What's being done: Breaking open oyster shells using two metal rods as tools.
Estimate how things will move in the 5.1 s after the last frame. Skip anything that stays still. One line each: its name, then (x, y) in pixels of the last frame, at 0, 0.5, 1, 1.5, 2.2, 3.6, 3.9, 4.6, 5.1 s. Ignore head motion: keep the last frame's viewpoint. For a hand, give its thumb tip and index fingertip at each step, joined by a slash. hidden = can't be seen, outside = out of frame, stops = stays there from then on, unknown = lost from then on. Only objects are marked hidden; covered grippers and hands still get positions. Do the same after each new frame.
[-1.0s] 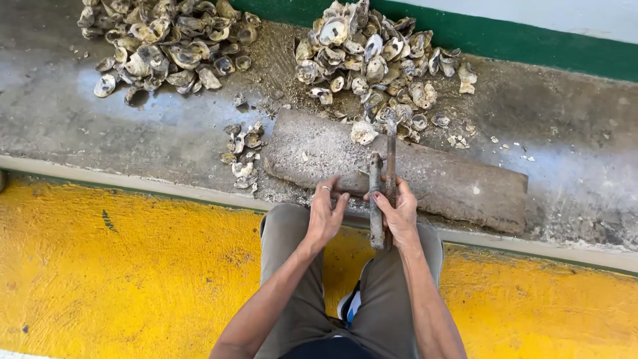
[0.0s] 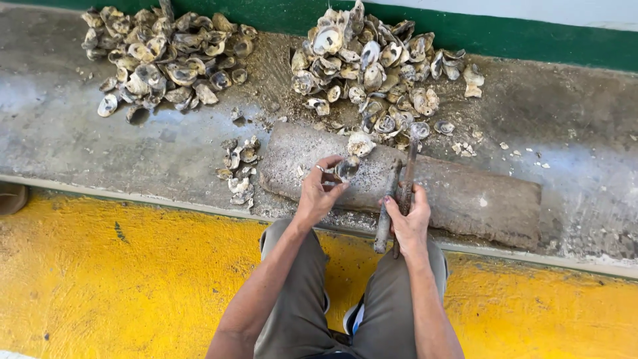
thick grey metal rod: (387, 206) (389, 208) (389, 207) (404, 205) (382, 210) (365, 217) (364, 214) (346, 198) (342, 192)
rusty brown metal rod: (408, 186) (407, 191) (407, 189) (423, 181) (395, 189) (366, 193) (369, 188) (377, 184) (388, 186)
dark grey oyster shell: (345, 170) (280, 101) hidden hidden hidden hidden hidden hidden hidden
white oyster shell with dark interior: (360, 145) (360, 145) (367, 148) (370, 160) (365, 173) stops
left hand: (348, 185)/(341, 158) (272, 111)/(258, 93) (366, 160)/(362, 140) (361, 157)/(364, 150) (348, 178)/(352, 162) (349, 181)/(351, 164) (349, 179)/(349, 163) (341, 212)/(343, 198) (336, 200)/(339, 188)
right hand: (388, 198)/(398, 187) (389, 199)/(402, 188) (390, 198)/(402, 186) (406, 196)/(413, 182) (380, 204)/(391, 185) (358, 210)/(371, 186) (359, 209)/(374, 185) (371, 209)/(380, 191) (378, 205)/(389, 189)

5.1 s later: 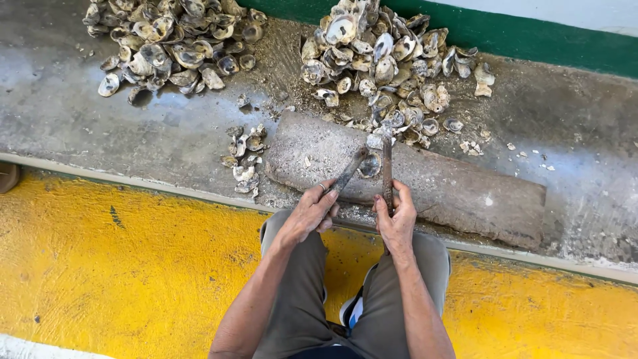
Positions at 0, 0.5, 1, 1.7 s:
rusty brown metal rod: (387, 179) (377, 179) (384, 183) (400, 150)
right hand: (376, 197)/(388, 182) (371, 198)/(383, 180) (382, 199)/(390, 168) (401, 185)/(410, 150)

